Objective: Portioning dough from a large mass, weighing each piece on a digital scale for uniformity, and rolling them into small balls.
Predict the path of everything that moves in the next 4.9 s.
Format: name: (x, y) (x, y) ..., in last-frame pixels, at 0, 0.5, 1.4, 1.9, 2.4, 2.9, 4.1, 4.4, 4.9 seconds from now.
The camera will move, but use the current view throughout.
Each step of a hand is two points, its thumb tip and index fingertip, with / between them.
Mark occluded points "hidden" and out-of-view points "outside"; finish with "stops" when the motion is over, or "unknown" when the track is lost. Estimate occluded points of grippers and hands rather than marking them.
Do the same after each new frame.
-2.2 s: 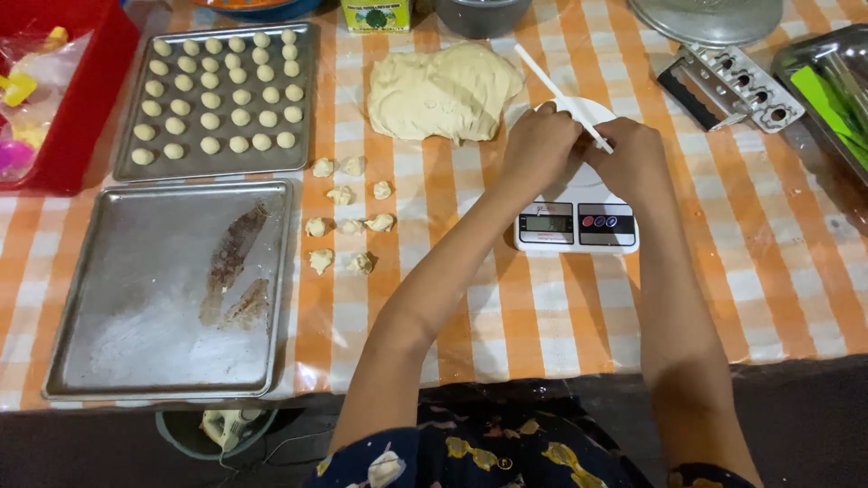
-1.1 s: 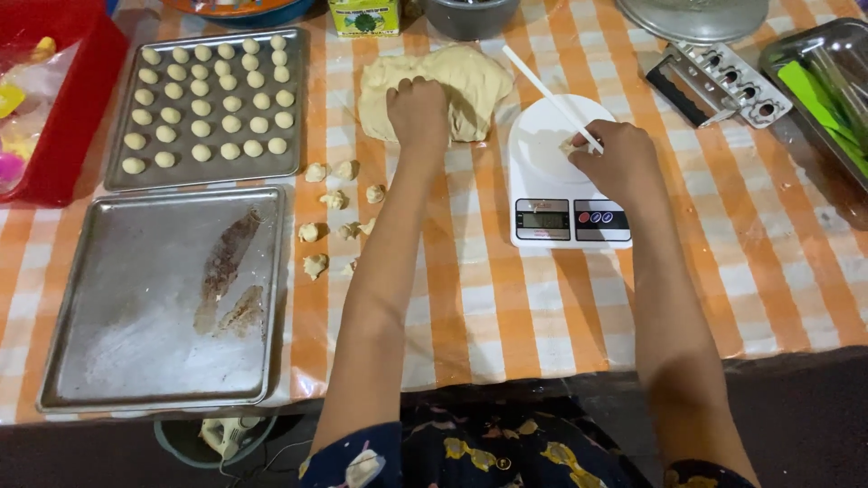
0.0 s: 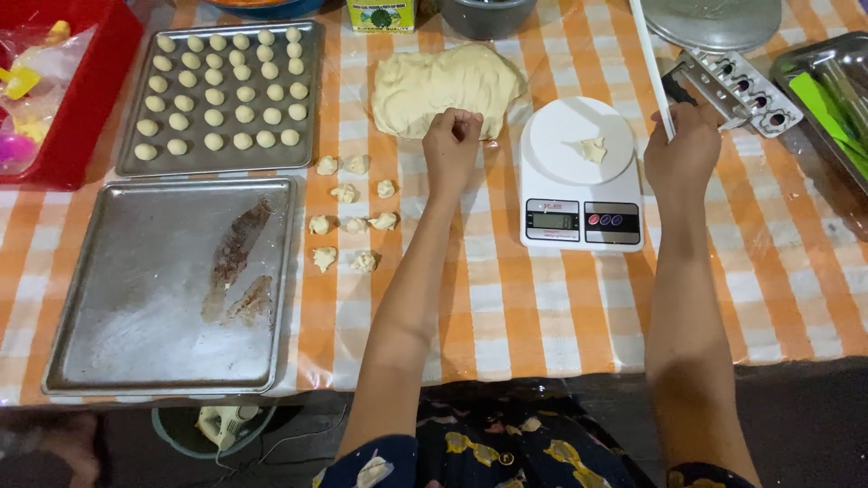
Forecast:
white plastic spatula: (654, 75) (655, 76) (646, 71) (647, 75) (725, 67) (559, 43) (498, 44) (538, 63) (563, 60)
small dough piece: (589, 149) (589, 149) (387, 147) (385, 153) stops
small dough piece: hidden hidden hidden hidden hidden hidden hidden (469, 118) (527, 110)
left hand: (475, 117)/(473, 130) (515, 117)/(524, 106) (361, 160)/(385, 167) (383, 131)/(415, 130) (477, 141)/(492, 134) (479, 145)/(485, 145) (472, 153)/(470, 149) (466, 129)/(467, 118) (502, 122)/(507, 104)
right hand: (664, 122)/(659, 117) (665, 120)/(660, 113) (656, 116)/(645, 110) (656, 114)/(646, 111) (708, 71)/(676, 53) (527, 54)/(509, 53) (478, 107)/(482, 108) (517, 102)/(512, 96) (546, 123)/(545, 106)

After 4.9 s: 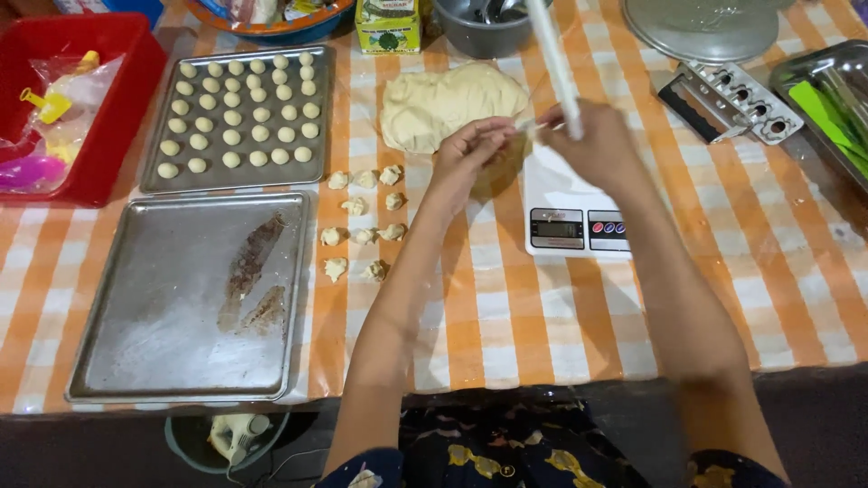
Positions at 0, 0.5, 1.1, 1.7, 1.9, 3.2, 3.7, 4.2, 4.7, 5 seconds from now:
white plastic spatula: (560, 79) (558, 111) (679, 68) (672, 76) (667, 79) (668, 83) (682, 81) (600, 65) (515, 72) (509, 86)
small dough piece: (526, 126) (578, 151) (401, 268) stops
left hand: (503, 138)/(508, 122) (453, 133)/(457, 124) (447, 135)/(453, 125) (457, 132)/(464, 127) (559, 158)/(569, 137) (442, 255)/(428, 237) (461, 156)/(472, 159) (458, 154)/(460, 119) (465, 158)/(479, 154) (462, 163)/(473, 170)
right hand: (545, 138)/(544, 123) (585, 153)/(580, 150) (676, 93)/(679, 111) (678, 119)/(673, 119) (671, 116)/(669, 116) (669, 112)/(664, 123) (677, 105)/(665, 107) (558, 76)/(546, 87) (493, 98)/(485, 91) (488, 122)/(476, 122)

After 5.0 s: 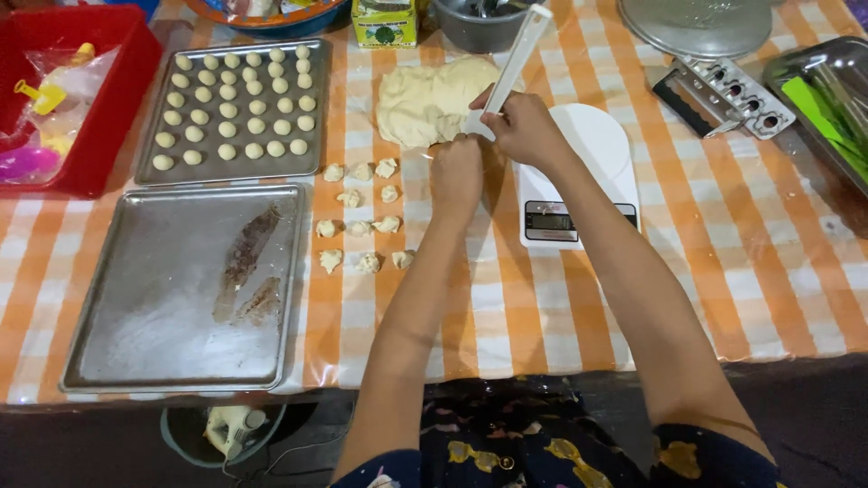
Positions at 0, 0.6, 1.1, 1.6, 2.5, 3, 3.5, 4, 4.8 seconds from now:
white plastic spatula: (507, 79) (462, 75) (435, 103) (487, 59) (499, 58) (480, 76) (765, 53) (675, 104) (642, 135)
left hand: (461, 157)/(471, 164) (469, 175)/(471, 175) (461, 184)/(466, 184) (463, 169)/(463, 164) (456, 158)/(458, 159) (445, 172)/(448, 174) (572, 127)/(585, 117) (488, 152)/(491, 166) (445, 216)/(458, 202)
right hand: (486, 114)/(475, 114) (449, 119)/(447, 123) (452, 134)/(466, 138) (468, 118)/(463, 115) (481, 117)/(476, 111) (471, 125)/(478, 131) (712, 69)/(714, 51) (678, 160)/(687, 125) (650, 162)/(661, 151)

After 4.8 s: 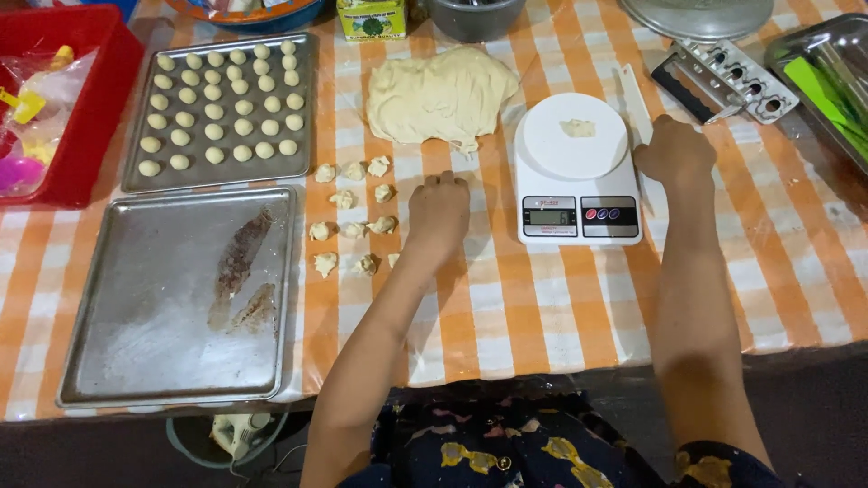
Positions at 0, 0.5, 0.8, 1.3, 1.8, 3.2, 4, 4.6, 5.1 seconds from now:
white plastic spatula: (640, 125) (673, 71) (590, 60) (497, 65) (764, 53) (716, 62) (712, 52) (696, 57) (695, 62)
small dough piece: (578, 129) (578, 129) (578, 129) (578, 129) (578, 129) (578, 129) (594, 119) (324, 297) (322, 298)
left hand: (440, 214)/(453, 199) (442, 152)/(457, 146) (449, 152)/(465, 163) (446, 166)/(452, 166) (569, 125)/(568, 119) (421, 143)/(443, 138) (576, 126)/(595, 127) (337, 304)/(330, 300) (371, 215)/(374, 205)
right hand: (649, 152)/(660, 140) (662, 108)/(679, 96) (566, 70)/(561, 72) (481, 112)/(483, 118) (724, 43)/(733, 28) (708, 110)/(695, 99) (699, 113)/(691, 103) (691, 109)/(678, 92) (691, 100)/(680, 89)

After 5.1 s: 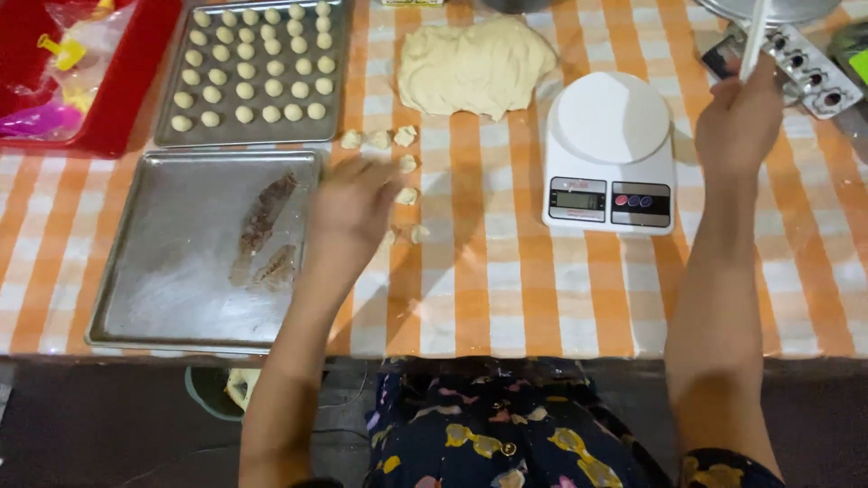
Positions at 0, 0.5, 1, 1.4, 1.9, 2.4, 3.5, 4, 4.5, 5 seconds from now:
white plastic spatula: (754, 41) (755, 22) (662, 9) (554, 4) (524, 9) (514, 18) (800, 35) (664, 82) (689, 86) (684, 82)
small dough piece: hidden hidden hidden hidden hidden (500, 124) (627, 100) (589, 105) stops
left hand: (395, 180)/(399, 170) (504, 102)/(511, 100) (486, 127)/(499, 125) (504, 112)/(501, 128) (501, 130)/(502, 123) (494, 132)/(500, 132) (611, 99)/(609, 107) (580, 105)/(580, 90) (507, 109)/(517, 109) (496, 97)/(508, 119)
right hand: (745, 82)/(733, 70) (740, 97)/(731, 75) (623, 27)/(627, 1) (529, 43)/(524, 54) (510, 40)/(508, 55) (512, 63)/(511, 74) (785, 33)/(792, 17) (657, 117)/(668, 103) (692, 140)/(685, 132) (690, 131)/(684, 132)

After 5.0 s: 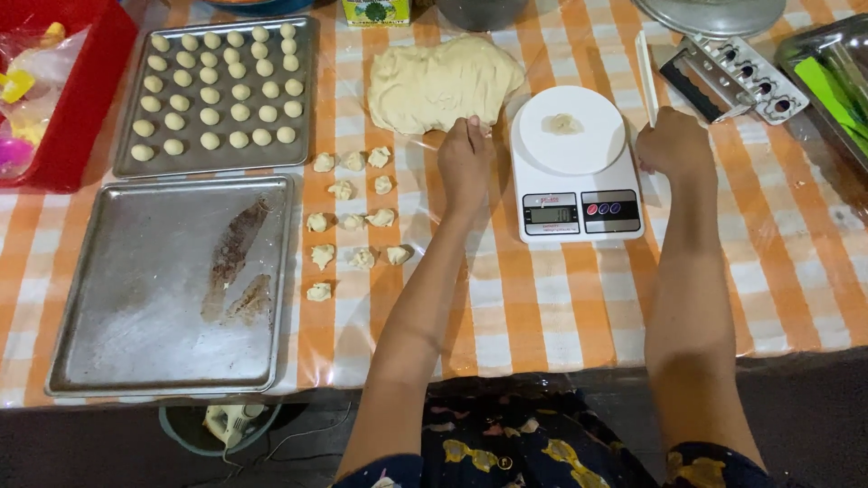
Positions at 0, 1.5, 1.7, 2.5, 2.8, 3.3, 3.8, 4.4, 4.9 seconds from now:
white plastic spatula: (650, 98) (536, 90) (534, 95) (645, 90) (640, 99) (633, 93) (629, 100) (630, 100) (734, 15)
small dough piece: (562, 125) (559, 120) (559, 121) (561, 124) (561, 124) (495, 129) (427, 134) (417, 151) (411, 163)
left hand: (471, 119)/(484, 139) (494, 91)/(502, 83) (466, 120)/(469, 100) (482, 135)/(470, 106) (476, 141)/(473, 112) (555, 149)/(573, 147) (414, 138)/(432, 141) (471, 141)/(473, 117) (483, 139)/(486, 136)
right hand: (658, 144)/(653, 145) (560, 118)/(570, 130) (559, 127)/(561, 119) (659, 124)/(651, 121) (651, 129)/(654, 125) (648, 123)/(642, 122) (639, 120)/(641, 128) (642, 129)/(640, 126) (642, 61)/(659, 43)

